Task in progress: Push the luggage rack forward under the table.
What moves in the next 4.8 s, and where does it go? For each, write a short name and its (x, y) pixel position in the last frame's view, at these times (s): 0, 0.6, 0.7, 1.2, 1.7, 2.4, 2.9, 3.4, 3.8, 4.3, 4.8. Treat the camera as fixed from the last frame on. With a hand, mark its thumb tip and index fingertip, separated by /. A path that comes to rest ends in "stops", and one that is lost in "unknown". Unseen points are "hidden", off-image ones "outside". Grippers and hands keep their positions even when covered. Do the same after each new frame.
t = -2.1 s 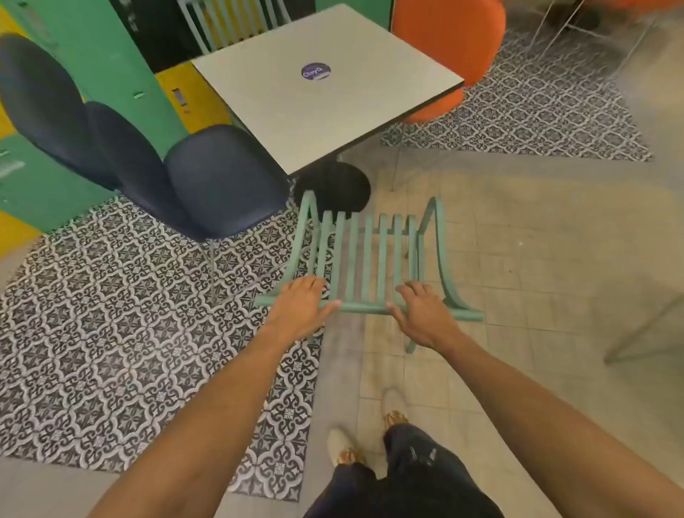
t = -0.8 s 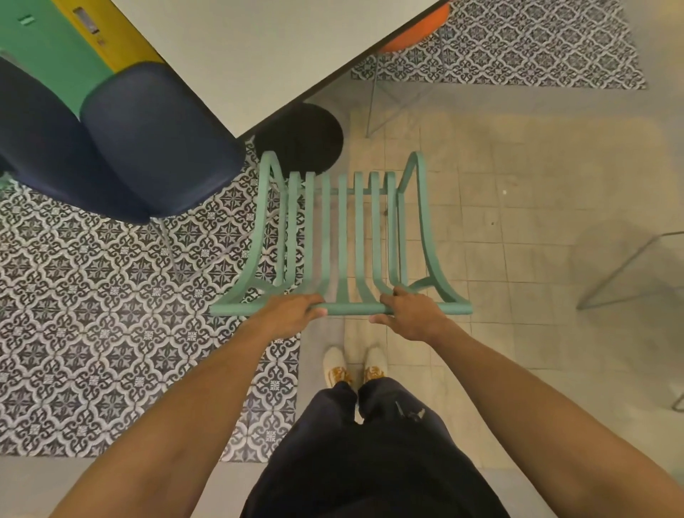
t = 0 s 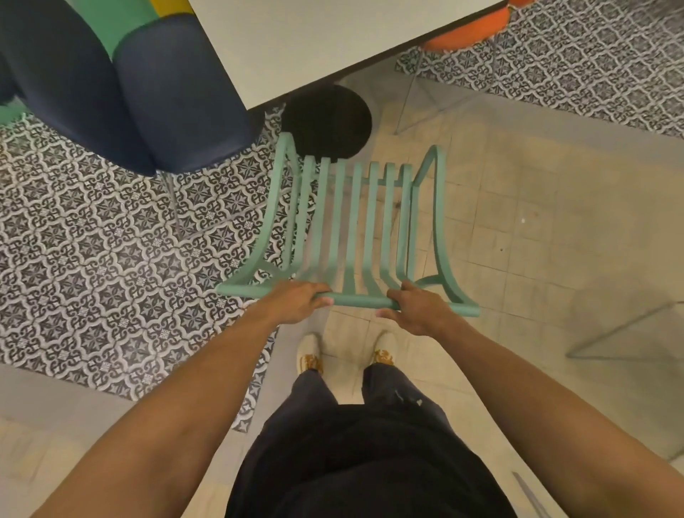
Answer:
light green slatted chair (luggage rack): (353, 230) (388, 224) (392, 224) (395, 217) (413, 210) (464, 191) (476, 183) (467, 180) (479, 175) (495, 167) (496, 165)
left hand: (331, 297)/(328, 294) (375, 295)/(369, 292) (380, 295)/(374, 292) (395, 296)/(386, 297) (422, 290)/(412, 291) (477, 264)/(464, 264) (494, 255)/(480, 256) (490, 257)/(466, 253) (501, 249)/(478, 249) (516, 240)/(478, 241) (520, 236)/(474, 249)
right hand: (376, 309)/(389, 299) (419, 303)/(428, 289) (423, 302)/(432, 288) (438, 299)/(448, 289) (466, 287)/(473, 277) (521, 258)/(522, 247) (537, 247)/(536, 236) (538, 240)/(534, 229) (548, 231)/(543, 220) (561, 217)/(552, 208) (562, 213)/(559, 195)

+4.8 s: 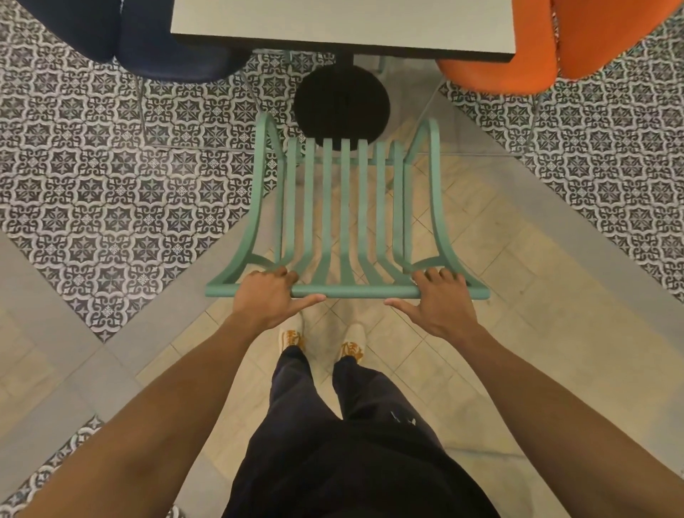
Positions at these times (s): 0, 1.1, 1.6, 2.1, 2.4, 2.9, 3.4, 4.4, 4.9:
light green slatted chair (luggage rack): (345, 211) (346, 187) (347, 165) (347, 142) (349, 131) (351, 111) (349, 89) (344, 78) (340, 79)
left hand: (324, 296)/(292, 285) (328, 266)/(294, 259) (331, 239)/(297, 236) (333, 210)/(298, 213) (335, 199)/(299, 203) (335, 174)/(299, 180) (333, 146)/(298, 151) (326, 131)/(292, 132) (323, 132)/(287, 133)
right hand: (386, 299)/(416, 281) (388, 266)/(420, 251) (391, 241)/(422, 226) (393, 214)/(422, 204) (395, 199)/(424, 191) (396, 176)/(426, 173) (391, 148)/(424, 149) (387, 135)/(420, 136) (382, 136)/(416, 138)

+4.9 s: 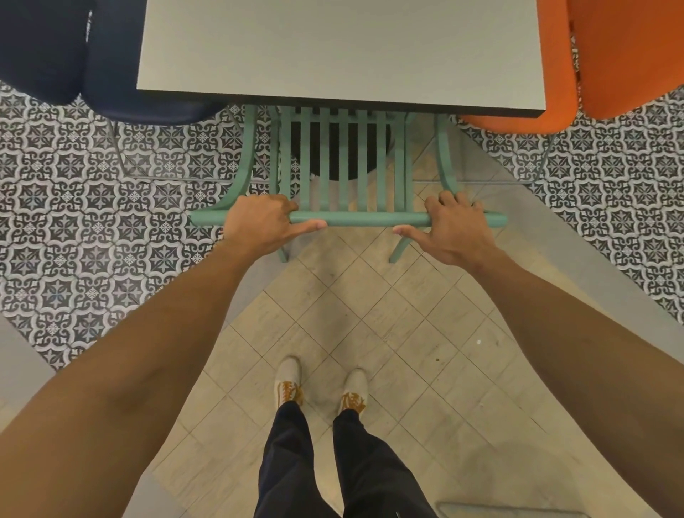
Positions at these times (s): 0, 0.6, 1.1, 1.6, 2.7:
right hand: (395, 226)/(434, 219) (400, 225)/(437, 220) (400, 231)/(445, 235) (407, 229)/(448, 231) (398, 230)/(442, 233)

